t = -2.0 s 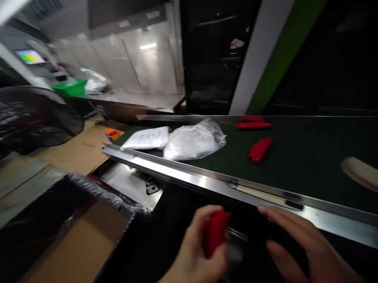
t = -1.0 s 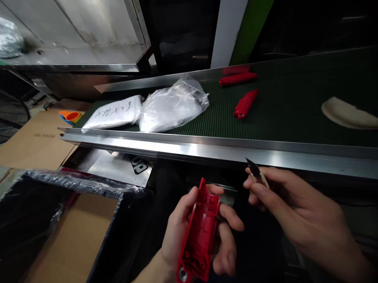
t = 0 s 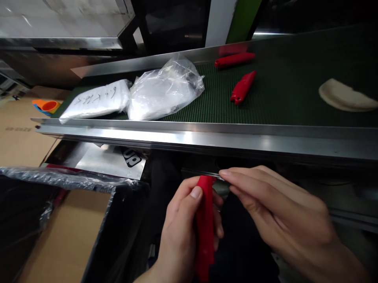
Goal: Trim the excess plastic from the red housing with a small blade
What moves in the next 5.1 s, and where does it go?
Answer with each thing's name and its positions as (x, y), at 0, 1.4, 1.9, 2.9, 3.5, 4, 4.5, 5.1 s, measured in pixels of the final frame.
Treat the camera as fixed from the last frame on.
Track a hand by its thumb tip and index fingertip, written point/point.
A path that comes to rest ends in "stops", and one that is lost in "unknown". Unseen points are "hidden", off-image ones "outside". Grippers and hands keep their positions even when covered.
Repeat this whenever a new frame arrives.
red plastic housing: (205, 228) (203, 230) (198, 227) (181, 194) (200, 216) (203, 220) (201, 236) (225, 242)
small wooden-handled blade: (223, 177) (219, 182) (212, 196) (223, 224) (239, 185) (253, 174) (234, 184) (242, 171)
left hand: (199, 184)/(216, 195) (197, 188)/(209, 191) (189, 184)/(202, 188) (175, 161)/(184, 164) (225, 205)/(207, 199) (227, 216)/(210, 209) (215, 208)/(220, 201) (235, 265)/(235, 235)
right hand: (243, 193)/(223, 177) (240, 196)/(220, 182) (237, 207)/(213, 196) (238, 233)/(209, 230) (244, 198)/(224, 186) (252, 185)/(237, 170) (246, 203)/(228, 189) (246, 188)/(234, 173)

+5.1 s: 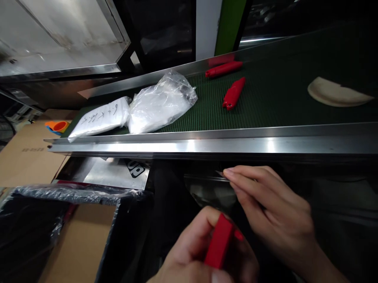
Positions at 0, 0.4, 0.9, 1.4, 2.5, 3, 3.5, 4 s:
red plastic housing: (217, 248) (199, 248) (199, 249) (196, 246) (200, 249) (210, 225) (200, 225) (192, 197)
small wooden-handled blade: (233, 176) (233, 192) (232, 192) (232, 192) (258, 214) (245, 198) (263, 210) (224, 225)
left hand: (226, 269)/(228, 240) (201, 211)/(217, 214) (200, 210)/(218, 214) (194, 206)/(211, 215) (200, 210)/(216, 213) (222, 215)/(217, 208) (204, 196)/(207, 194) (181, 171)/(195, 163)
right hand: (241, 193)/(226, 179) (238, 206)/(222, 199) (239, 205)/(220, 196) (235, 204)/(219, 195) (225, 202)/(219, 185) (218, 196)/(223, 210) (240, 202)/(243, 210) (241, 234)/(223, 221)

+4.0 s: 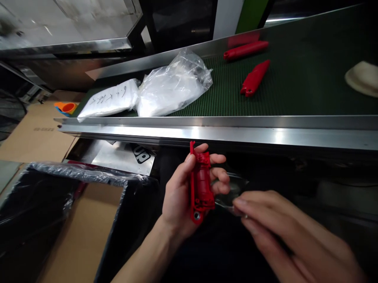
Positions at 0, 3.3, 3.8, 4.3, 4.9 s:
red plastic housing: (201, 183) (227, 82) stops
red plastic housing: (255, 79) hidden (222, 219) (222, 223) (224, 224)
small wooden-handled blade: (237, 211) outside (253, 178) (246, 178) (247, 180)
right hand: (254, 220)/(238, 206) (377, 182)/(364, 155) (272, 192)/(254, 174) (268, 196)/(251, 178) (271, 199)/(252, 181)

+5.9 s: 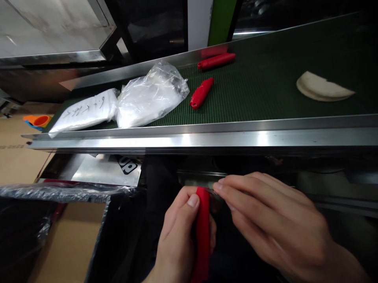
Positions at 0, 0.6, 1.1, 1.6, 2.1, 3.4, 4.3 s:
red plastic housing: (203, 233) (194, 218) (188, 197) (194, 219) (202, 226) (195, 244) (193, 260)
small wooden-handled blade: (216, 190) (228, 214) (225, 236) (239, 184) (245, 189) (241, 192) (239, 196)
left hand: (194, 191)/(211, 207) (188, 176)/(205, 188) (181, 156)/(198, 167) (221, 201)/(209, 195) (234, 215)/(220, 200) (215, 214)/(219, 211) (195, 215)/(220, 228)
right hand: (237, 206)/(218, 192) (233, 226)/(210, 217) (234, 246)/(212, 242) (245, 201)/(225, 188) (245, 199)/(226, 186) (253, 207)/(232, 195) (250, 211)/(229, 206)

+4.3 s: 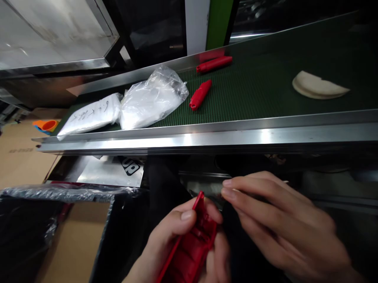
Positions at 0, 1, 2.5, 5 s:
red plastic housing: (192, 245) (192, 266) (166, 185) hidden
small wooden-handled blade: (235, 189) (255, 185) (199, 213) (205, 140)
clear plastic bag of white sleeves: (153, 100) (153, 100) (153, 100) (141, 107)
left hand: (193, 206)/(217, 218) (203, 226)/(230, 256) (156, 157)/(172, 152) unknown
right hand: (246, 203)/(226, 198) (247, 199)/(232, 196) (219, 223)/(198, 217) (162, 111)/(160, 106)

